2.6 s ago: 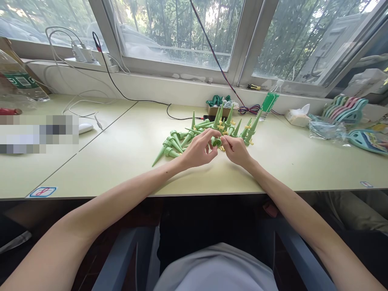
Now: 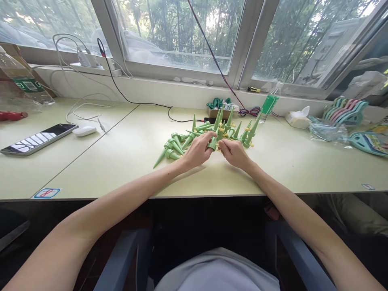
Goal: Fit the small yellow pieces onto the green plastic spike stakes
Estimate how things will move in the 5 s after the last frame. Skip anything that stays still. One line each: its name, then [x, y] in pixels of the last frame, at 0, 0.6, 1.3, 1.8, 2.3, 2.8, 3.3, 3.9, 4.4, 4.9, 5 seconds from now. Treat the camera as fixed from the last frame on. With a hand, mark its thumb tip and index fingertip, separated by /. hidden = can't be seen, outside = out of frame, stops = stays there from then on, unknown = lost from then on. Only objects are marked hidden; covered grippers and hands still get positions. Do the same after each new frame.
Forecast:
green plastic spike stake: [213, 143] [217, 144] [216, 141] [220, 138] [218, 146] [218, 140] [216, 140] [218, 141] [219, 140] [217, 143] [219, 143]
left hand: [209, 147]/[217, 139] [218, 149]/[222, 140] [216, 148]/[219, 138] [215, 137]/[213, 137] [220, 147]/[216, 135] [218, 146]/[219, 138] [215, 133]/[215, 139] [220, 151]/[219, 132] [216, 134]/[215, 142] [220, 136]/[216, 146] [221, 138]/[216, 146]

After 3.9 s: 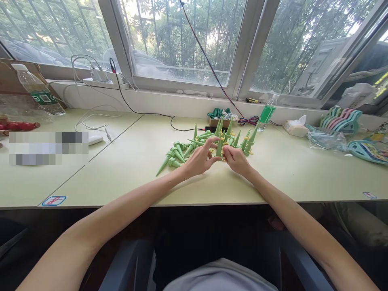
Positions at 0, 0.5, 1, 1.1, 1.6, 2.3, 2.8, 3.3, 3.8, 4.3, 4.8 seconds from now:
green plastic spike stake: [219, 149] [220, 148] [219, 151] [220, 151] [216, 153] [214, 141] [211, 145] [210, 145] [211, 146] [210, 144] [210, 149]
left hand: [221, 158]/[219, 141] [217, 142]/[216, 150] [221, 145]/[217, 153] [222, 146]/[217, 154] [219, 155]/[216, 145] [213, 150]/[212, 138] [210, 139]/[209, 142] [213, 148]/[208, 135] [211, 153]/[212, 135] [212, 147]/[207, 128] [215, 146]/[207, 149]
right hand: [223, 147]/[227, 157] [226, 145]/[228, 154] [223, 148]/[227, 156] [223, 148]/[228, 157] [219, 144]/[224, 153] [219, 138]/[220, 147] [215, 142]/[217, 150] [214, 140]/[218, 150] [212, 140]/[218, 152] [212, 137]/[218, 150] [212, 142]/[215, 152]

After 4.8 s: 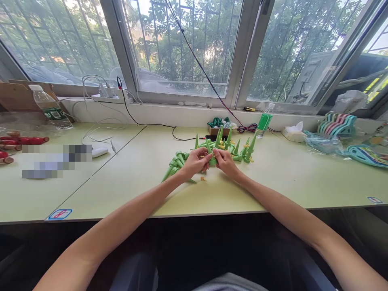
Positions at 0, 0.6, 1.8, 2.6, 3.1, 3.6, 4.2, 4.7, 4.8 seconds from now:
green plastic spike stake: [212, 158] [212, 156] [209, 158] [207, 160] [206, 162] [206, 163] [201, 166] [204, 163] [205, 163]
small yellow plastic piece: [202, 179] [202, 179] [202, 179] [202, 179] [202, 179] [202, 179] [202, 179] [208, 168] [208, 166]
left hand: [217, 155]/[209, 157] [215, 159]/[210, 160] [214, 154]/[208, 161] [212, 149]/[208, 158] [212, 150]/[208, 159] [212, 149]/[208, 158] [205, 144]/[197, 155] [204, 145]/[199, 153] [203, 145]/[199, 152]
right hand: [213, 150]/[217, 160] [213, 150]/[218, 161] [205, 160]/[217, 164] [205, 160]/[215, 164] [205, 161]/[213, 166] [205, 160]/[214, 165] [201, 173]/[212, 172] [203, 178]/[205, 178] [204, 177]/[206, 178]

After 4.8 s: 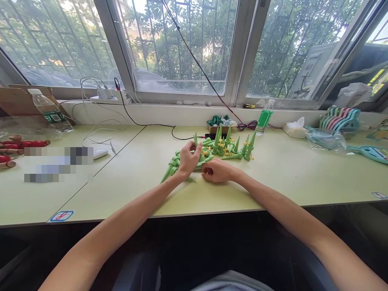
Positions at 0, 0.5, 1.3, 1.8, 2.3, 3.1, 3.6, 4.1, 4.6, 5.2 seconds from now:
small yellow plastic piece: [208, 165] [212, 156] [212, 152] [212, 150] [210, 150] [209, 151] [209, 151] [209, 152] [209, 151] hidden
left hand: [202, 143]/[198, 151] [212, 157]/[208, 157] [216, 158]/[208, 159] [215, 160]/[211, 151] [213, 158]/[209, 158] [210, 156]/[208, 160] stops
right hand: [205, 176]/[206, 176] [214, 160]/[218, 162] [214, 158]/[215, 160] [213, 150]/[215, 152] [210, 151]/[212, 153] stops

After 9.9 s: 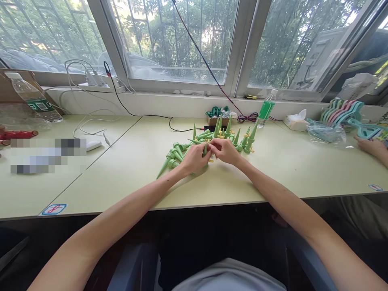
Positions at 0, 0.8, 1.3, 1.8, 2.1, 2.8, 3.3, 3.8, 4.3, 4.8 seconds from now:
left hand: [211, 151]/[208, 156] [211, 151]/[208, 156] [211, 151]/[208, 156] [211, 151]/[209, 156] [211, 151]/[209, 156] [211, 152]/[209, 156] [209, 148]/[209, 152] [207, 144]/[206, 148] stops
right hand: [210, 146]/[211, 151] [210, 146]/[211, 151] [211, 146]/[211, 151] [211, 147]/[212, 152] [211, 147]/[212, 152] [211, 146]/[211, 152] [210, 144]/[211, 149] [208, 147]/[210, 151] [209, 154]/[209, 155] [208, 156]/[211, 158]

